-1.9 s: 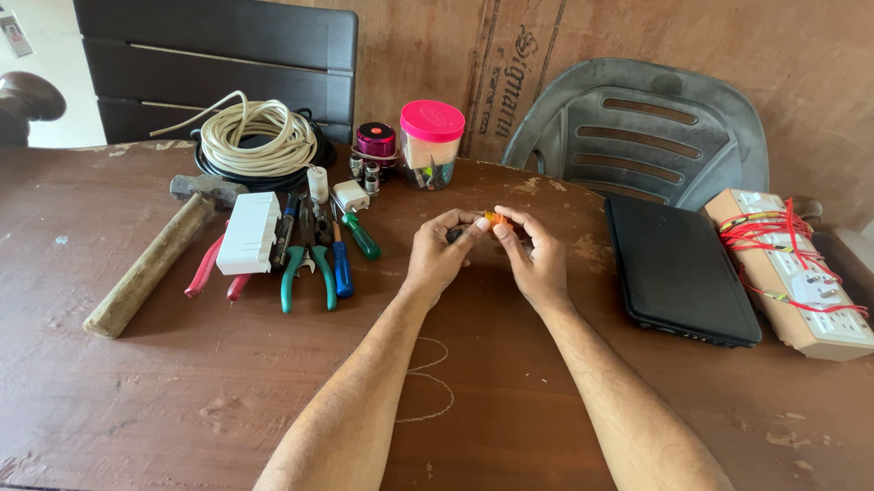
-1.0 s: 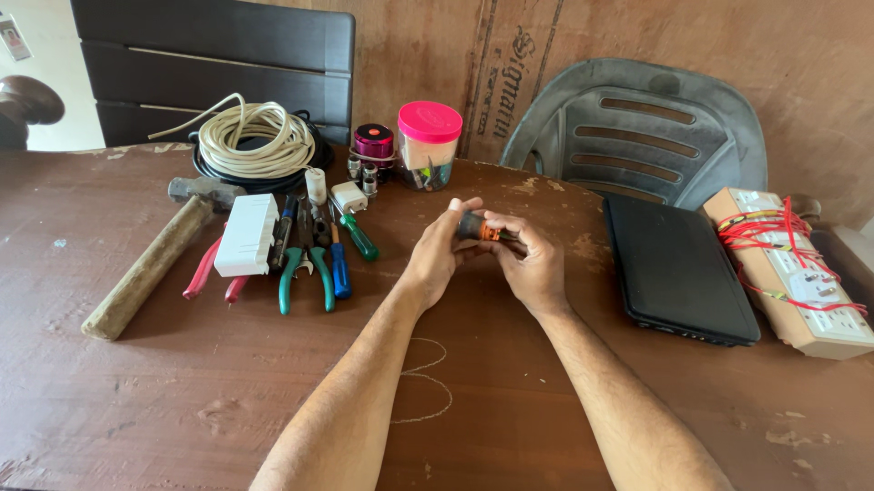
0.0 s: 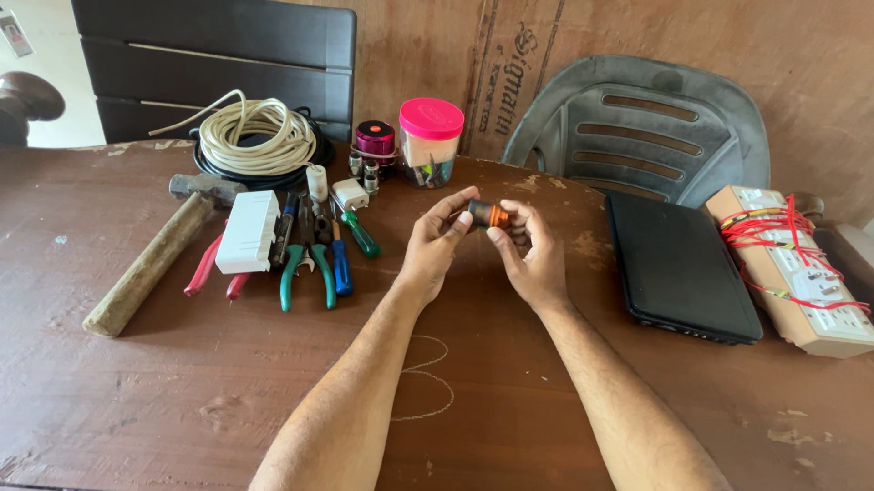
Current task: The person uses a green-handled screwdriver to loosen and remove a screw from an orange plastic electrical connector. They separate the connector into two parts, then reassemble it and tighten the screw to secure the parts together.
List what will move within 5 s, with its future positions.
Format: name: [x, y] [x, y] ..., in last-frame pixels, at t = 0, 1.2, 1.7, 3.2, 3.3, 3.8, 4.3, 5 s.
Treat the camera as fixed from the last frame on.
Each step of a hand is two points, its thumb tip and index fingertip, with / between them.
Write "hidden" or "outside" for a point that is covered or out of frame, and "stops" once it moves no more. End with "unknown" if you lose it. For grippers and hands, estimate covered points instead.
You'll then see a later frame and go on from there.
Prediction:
right hand: [493, 232]/[504, 208] [498, 228]/[509, 202] [502, 225]/[508, 208] [502, 222]/[507, 216] [505, 219]/[509, 225] [498, 226]/[507, 208] stops

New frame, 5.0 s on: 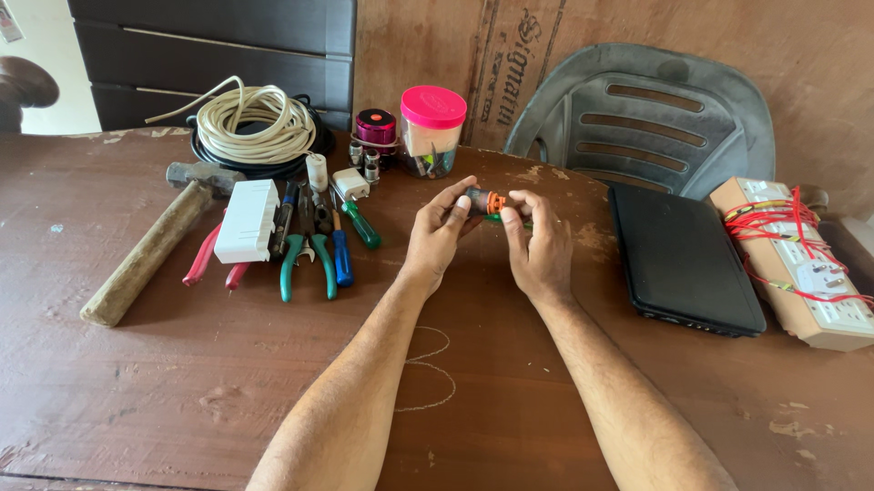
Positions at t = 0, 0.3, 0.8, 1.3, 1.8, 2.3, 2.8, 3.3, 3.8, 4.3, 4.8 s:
orange and dark grey electrical connector: [486, 202] [487, 203] [489, 209] [483, 211] [492, 208] [493, 227] [492, 227] [485, 219] [486, 219] [488, 219] [478, 203]
left hand: [466, 198]/[474, 179] [465, 197]/[473, 181] [473, 196]/[480, 187] [464, 189]/[481, 203] [478, 203]/[483, 185] [485, 205]/[493, 215] [476, 197]/[496, 214] [471, 195]/[484, 214] [477, 203]/[488, 210] [485, 207]/[490, 207] [488, 210]/[477, 190]
right hand: [506, 214]/[515, 197] [499, 218]/[509, 192] [509, 212]/[512, 208] [488, 227]/[501, 205] [507, 213]/[513, 216] [510, 211]/[514, 211] [510, 214]/[512, 214] [497, 220]/[499, 227] [502, 221]/[499, 232] [504, 223]/[494, 230] [511, 215]/[510, 214]

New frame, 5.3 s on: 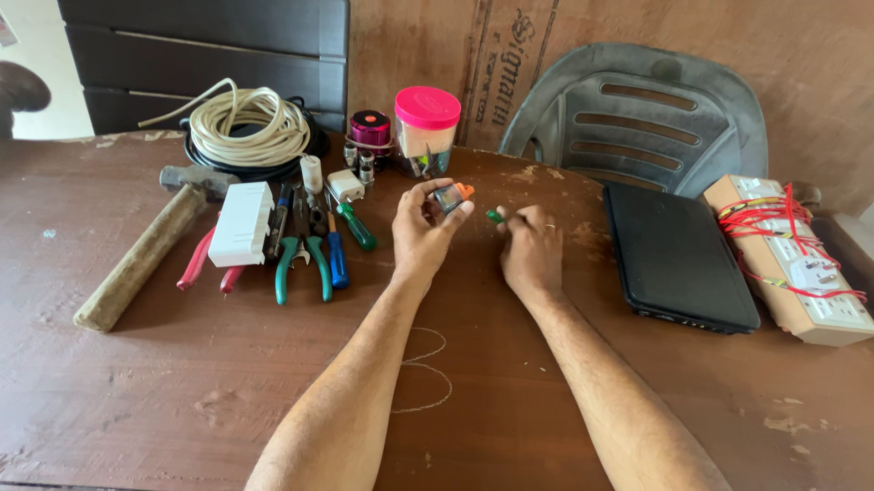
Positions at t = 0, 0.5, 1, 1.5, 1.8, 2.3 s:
orange and dark grey electrical connector: [455, 196] [455, 204] [465, 222] [479, 232] stops
small green-handled screwdriver: [498, 218] [557, 200] [536, 204] [522, 201] [515, 200] [509, 202]
left hand: [469, 208]/[447, 186] [476, 216]/[452, 194] [478, 237]/[473, 202] [489, 252]/[490, 216] stops
right hand: [516, 242]/[506, 227] [543, 203]/[554, 191] [539, 199]/[566, 172] [520, 201]/[540, 167] [515, 201]/[538, 171] [506, 203]/[528, 174]

